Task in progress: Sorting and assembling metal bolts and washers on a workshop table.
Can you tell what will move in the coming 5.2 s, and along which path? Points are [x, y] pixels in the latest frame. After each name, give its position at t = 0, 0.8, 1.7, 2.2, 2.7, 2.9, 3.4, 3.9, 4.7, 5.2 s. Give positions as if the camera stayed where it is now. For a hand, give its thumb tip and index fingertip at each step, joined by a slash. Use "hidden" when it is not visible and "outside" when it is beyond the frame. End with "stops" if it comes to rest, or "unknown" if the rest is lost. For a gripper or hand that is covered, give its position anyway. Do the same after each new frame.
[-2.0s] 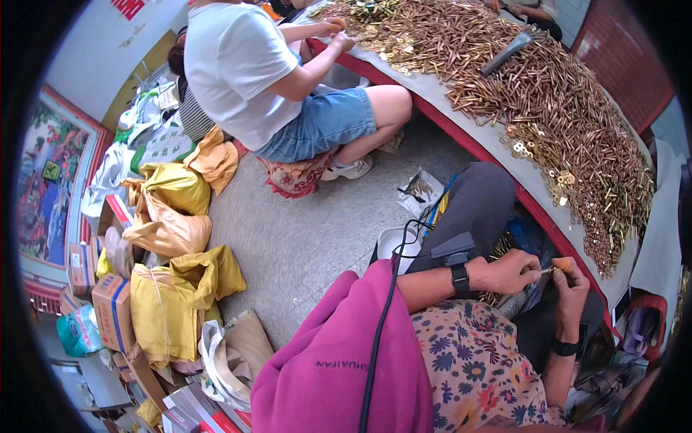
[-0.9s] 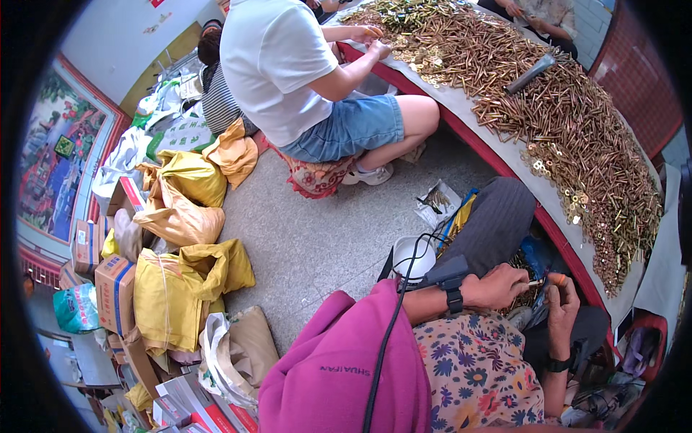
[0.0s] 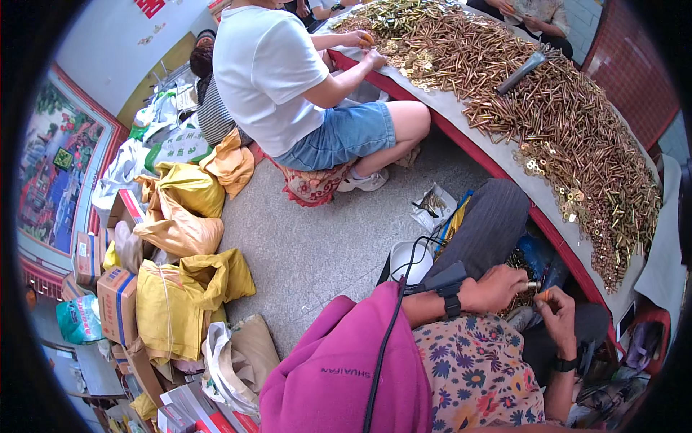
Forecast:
left hand: [523, 285]/[520, 284] [523, 290]/[521, 286] outside/[596, 413] outside/[596, 424] [584, 419]/[596, 412] [615, 375]/[624, 365] [590, 302]/[587, 304] [583, 190]/[582, 185] [567, 155]/[545, 141] [566, 160]/[553, 146]
right hand: [544, 300]/[541, 295] [539, 295]/[539, 292] [528, 296]/[527, 294] [524, 295]/[524, 292] [519, 297]/[519, 294] [530, 294]/[532, 290] [544, 283]/[545, 279] [566, 259]/[565, 255] [566, 275]/[567, 272] [568, 290]/[571, 284]

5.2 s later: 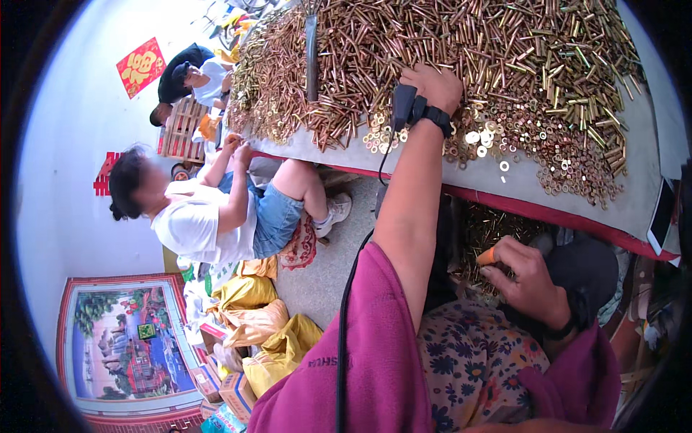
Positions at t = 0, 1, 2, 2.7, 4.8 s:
left hand: [444, 72]/[419, 73] [445, 85]/[433, 71] [438, 85]/[432, 73] [439, 56]/[437, 50] [524, 119]/[528, 105]
right hand: [487, 272]/[490, 261] [491, 262]/[494, 253] [490, 242]/[493, 234] [513, 200]/[514, 197] [488, 99]/[482, 91]

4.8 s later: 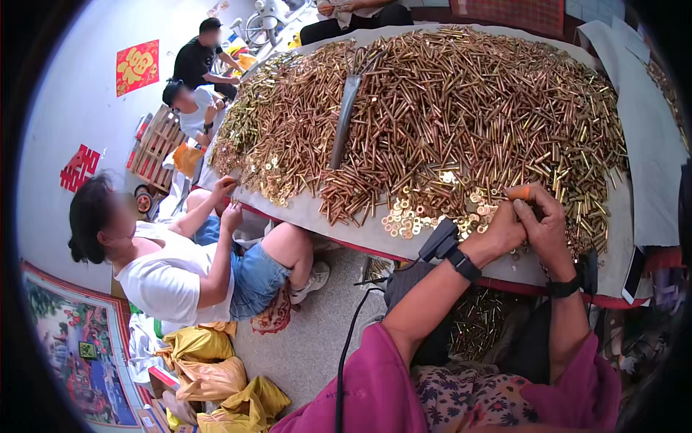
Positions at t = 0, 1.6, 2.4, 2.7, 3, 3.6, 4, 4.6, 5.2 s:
handful of metal bolts: hidden [518, 196] [542, 207] [544, 207] [545, 213] [547, 220] [542, 215] [548, 221] [531, 208]
left hand: [537, 217]/[541, 205] [531, 201]/[518, 184] [559, 203]/[551, 198] [559, 207]/[553, 200] [561, 214]/[557, 201] [560, 218]/[559, 205] [561, 207]/[559, 201] [567, 217]/[562, 203] [555, 204]/[555, 192]
right hand: [520, 203]/[515, 195] [532, 187]/[514, 183] [569, 193]/[542, 180] [577, 187]/[546, 182] [569, 186]/[538, 175] [569, 194]/[538, 183] [570, 188]/[533, 175] [580, 186]/[542, 173] [581, 186]/[544, 172]

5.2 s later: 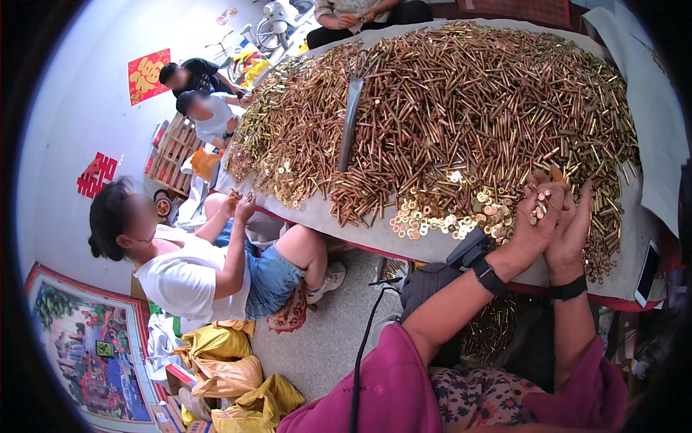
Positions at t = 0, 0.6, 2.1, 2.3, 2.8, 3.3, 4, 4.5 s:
handful of metal bolts: [540, 207] [541, 207] [503, 196] [496, 193] [514, 204] [518, 210] [510, 204] [501, 199]
left hand: [564, 202]/[564, 190] [561, 200]/[562, 188] [527, 178]/[530, 182] [522, 175]/[528, 181] [528, 212]/[523, 202] [518, 217]/[525, 200] [527, 192]/[537, 207] [511, 183]/[522, 196]
right hand: [591, 183]/[553, 168] [588, 184]/[552, 171] [535, 196]/[519, 189] [529, 199]/[517, 193] [528, 213]/[531, 183] [535, 204]/[540, 196] [544, 197]/[549, 187] [527, 217]/[527, 207]

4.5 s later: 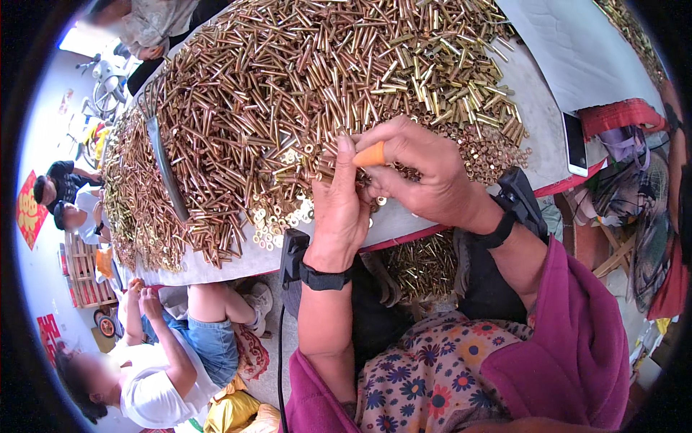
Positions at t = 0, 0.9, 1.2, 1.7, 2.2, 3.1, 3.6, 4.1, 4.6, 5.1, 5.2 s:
handful of metal bolts: [333, 166] [343, 173] [345, 171] [351, 169] [353, 163] [336, 165] [347, 175] [376, 170] [361, 160] [346, 158] [350, 157]
left hand: [339, 139]/[364, 144] [351, 143]/[378, 147] [376, 160]/[368, 152] [381, 169]/[367, 154] [379, 149]/[392, 149] [355, 143]/[370, 154] [384, 169]/[372, 155] [398, 168]/[376, 145] [384, 144]/[391, 147] [354, 131]/[378, 138] [358, 129]/[378, 136]
right hand: [377, 170]/[368, 161] [383, 158]/[379, 143] [375, 178]/[367, 155] [375, 183]/[370, 168] [392, 136]/[392, 123] [392, 147]/[381, 141] [378, 179]/[374, 172] [387, 173]/[376, 163] [394, 145]/[389, 134] [388, 154]/[385, 131] [384, 156]/[382, 127]

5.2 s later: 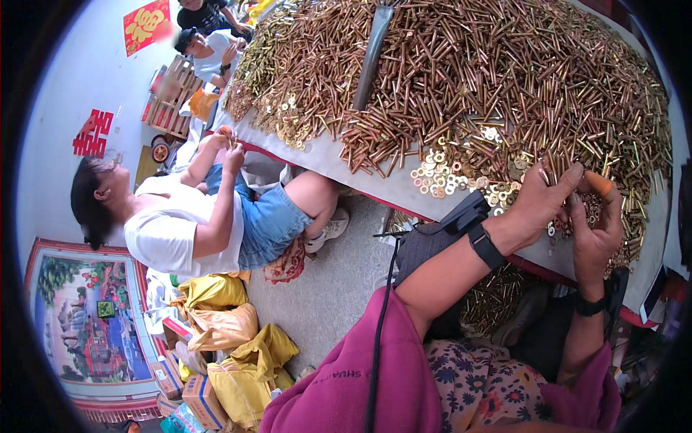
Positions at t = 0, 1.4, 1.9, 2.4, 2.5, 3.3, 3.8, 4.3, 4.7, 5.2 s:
handful of metal bolts: [555, 176] [586, 209] [595, 211] [590, 208] [589, 213] [555, 199] [562, 220] [567, 199] [566, 206] [549, 190]
left hand: [577, 164]/[580, 179] [599, 220]/[605, 180] [606, 222]/[613, 182] [606, 213]/[609, 174] [606, 217]/[610, 179] [574, 210]/[573, 219] [574, 237]/[572, 232] [579, 216]/[583, 208] [579, 211]/[575, 221] [568, 197]/[568, 197]
right hand: [576, 196]/[588, 176] [633, 186]/[593, 146] [633, 187]/[593, 164] [630, 187]/[593, 157] [634, 191]/[600, 161] [579, 202]/[560, 179] [567, 215]/[557, 200] [585, 193]/[575, 178] [587, 199]/[582, 193] [599, 203]/[599, 193]

